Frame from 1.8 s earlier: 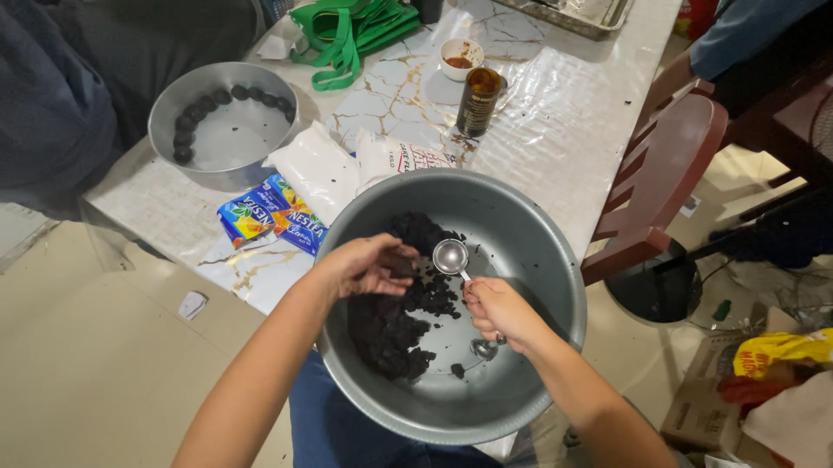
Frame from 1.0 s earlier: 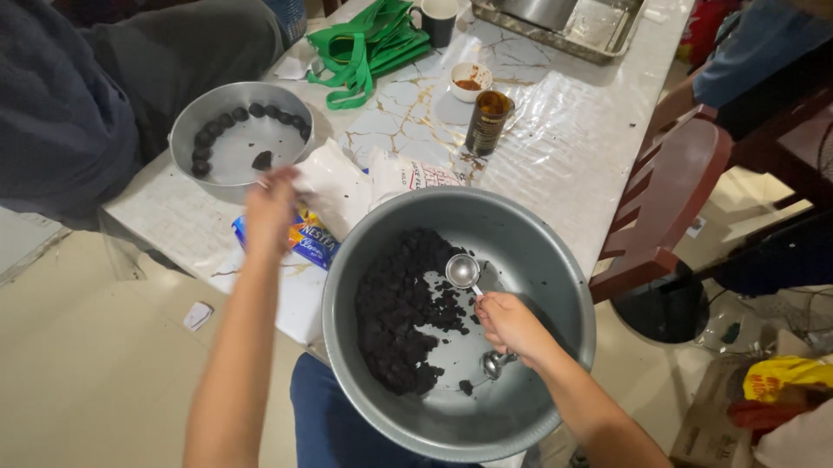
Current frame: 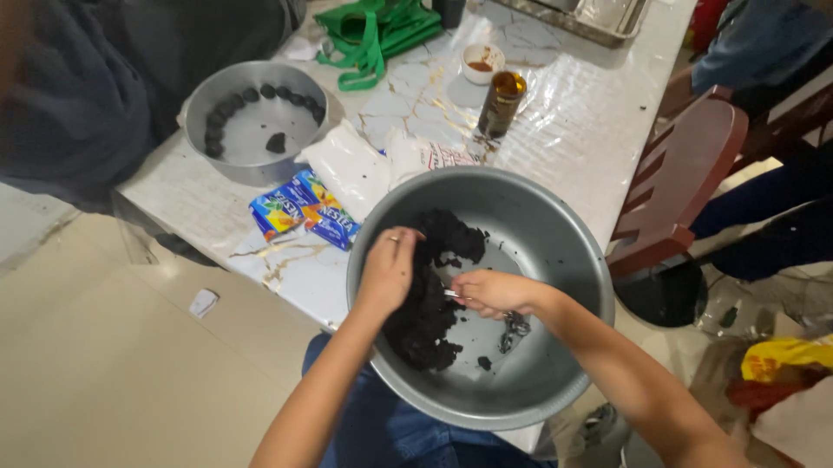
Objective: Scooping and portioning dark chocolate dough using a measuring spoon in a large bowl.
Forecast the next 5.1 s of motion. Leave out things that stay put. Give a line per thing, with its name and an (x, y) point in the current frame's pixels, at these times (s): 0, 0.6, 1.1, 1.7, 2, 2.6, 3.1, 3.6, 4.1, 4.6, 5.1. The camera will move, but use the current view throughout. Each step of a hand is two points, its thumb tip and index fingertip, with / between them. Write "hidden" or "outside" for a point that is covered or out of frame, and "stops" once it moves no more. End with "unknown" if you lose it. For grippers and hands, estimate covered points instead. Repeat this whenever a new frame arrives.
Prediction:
metal measuring spoon set: (452, 294) (469, 288) (491, 279) (496, 292) (474, 288) (499, 263) (494, 267) (486, 285) (486, 291) (473, 292) (496, 276)
dark chocolate dough portion: hidden hidden (473, 263) (477, 255) (479, 251) (483, 244) (478, 248) (470, 259) (463, 269) (455, 278) (480, 258)
left hand: (406, 233)/(415, 238) (474, 244)/(458, 256) (448, 262)/(456, 246) (492, 244)/(485, 234) (472, 251)/(452, 279) (480, 292)/(473, 288) (445, 252)/(449, 233) (497, 235)/(495, 230) (489, 235)/(479, 216) (455, 217)/(448, 208) (432, 306)/(433, 256)
right hand: (461, 294)/(461, 303) (467, 294)/(464, 295) (502, 290)/(500, 300) (494, 287)/(492, 285) (485, 292)/(490, 301) (505, 271)/(505, 284) (500, 273)/(500, 288) (486, 299)/(487, 301) (483, 296)/(481, 306) (481, 302)/(486, 313) (501, 285)/(503, 299)

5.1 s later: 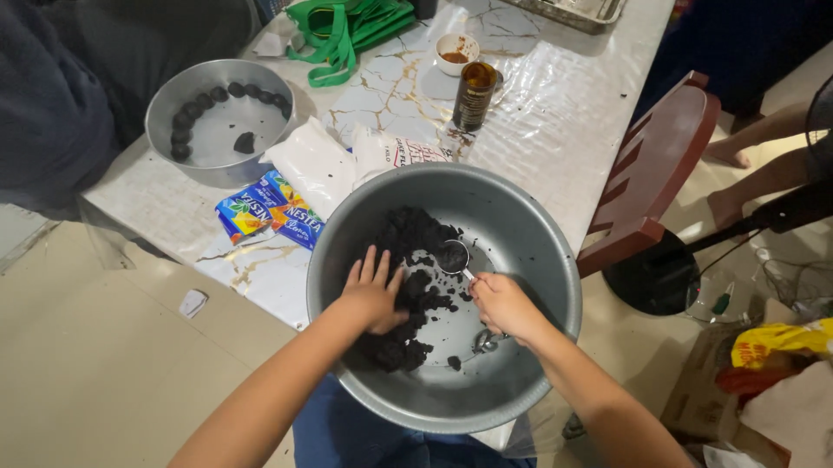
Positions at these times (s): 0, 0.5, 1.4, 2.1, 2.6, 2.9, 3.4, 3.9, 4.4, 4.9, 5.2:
metal measuring spoon set: (469, 274) (459, 294) (450, 278) (458, 270) (485, 254) (481, 257) (469, 261) (454, 294) (451, 290) (451, 276) (455, 273)
dark chocolate dough portion: (452, 256) hidden hidden (442, 248) (472, 231) (468, 234) (454, 238) (449, 244) (444, 250) stops
left hand: (406, 306)/(406, 255) (470, 229)/(461, 197) (437, 201)/(436, 190) (405, 213)/(455, 252) (406, 227)/(416, 252) (413, 240)/(400, 256) (426, 224)/(412, 237) (448, 219)/(462, 233) (475, 232)/(461, 246) (420, 205)/(445, 221) (397, 200)/(444, 197)
right hand: (474, 284)/(475, 298) (457, 297)/(457, 302) (457, 295)/(456, 299) (468, 283)/(469, 296) (485, 265)/(481, 281) (484, 270)/(480, 283) (472, 272)/(468, 285) (452, 301)/(451, 303) (453, 309)/(456, 313) (460, 291)/(466, 301) (464, 286)/(467, 297)

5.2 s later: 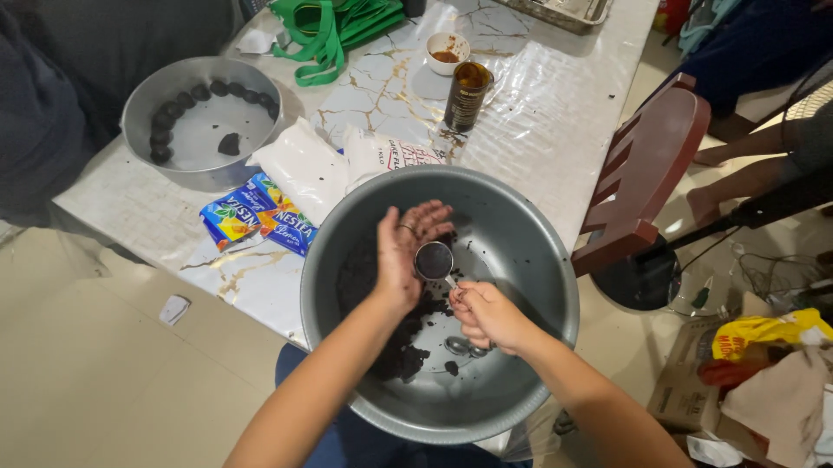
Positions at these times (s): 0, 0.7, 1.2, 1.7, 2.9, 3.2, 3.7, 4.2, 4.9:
metal measuring spoon set: (452, 282) (456, 286) (465, 273) (464, 277) (458, 298) (461, 318) (451, 323) (445, 303) (463, 329)
dark chocolate dough portion: (433, 260) (443, 254) (450, 250) (447, 255) (436, 280) (433, 282) (429, 286) (425, 289) hidden
left hand: (391, 208)/(439, 205) (454, 255)/(457, 206) (326, 201)/(399, 176) (344, 205)/(397, 200) (402, 229)/(418, 205) (482, 279)/(463, 255) (479, 273)/(463, 254) (442, 222)/(429, 224) (497, 260)/(483, 247)
right hand: (461, 296)/(464, 308) (466, 296)/(481, 309) (472, 285)/(483, 297) (471, 290)/(482, 302) (468, 309)/(482, 321) (455, 306)/(465, 330) (451, 326)/(456, 341) (452, 318)/(456, 331) (454, 317)/(449, 323)

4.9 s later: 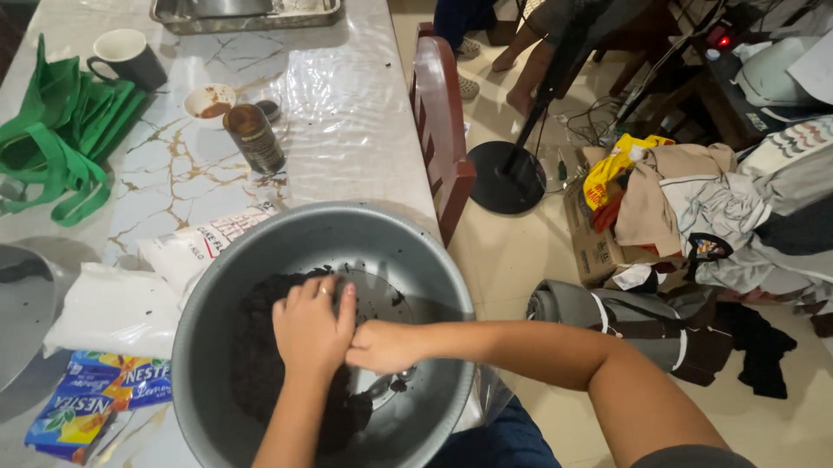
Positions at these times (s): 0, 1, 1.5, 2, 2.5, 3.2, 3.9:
metal measuring spoon set: (364, 361) (326, 337) (326, 334) (331, 349) (336, 316) (334, 338) (345, 317)
dark chocolate dough portion: hidden hidden (300, 324) (304, 311) (308, 299) (281, 315) (255, 331)
left hand: (347, 287)/(332, 280) (289, 287)/(291, 283) (269, 288)/(298, 278) (297, 301)/(299, 301) (289, 307)/(319, 294) (270, 303)/(229, 264) (269, 346)/(266, 324)
right hand: (348, 357)/(350, 363) (339, 348)/(347, 361) (338, 344)/(344, 358) (340, 359)/(353, 366) (350, 329)/(359, 337) (352, 339)/(363, 344) (355, 327)/(370, 334)

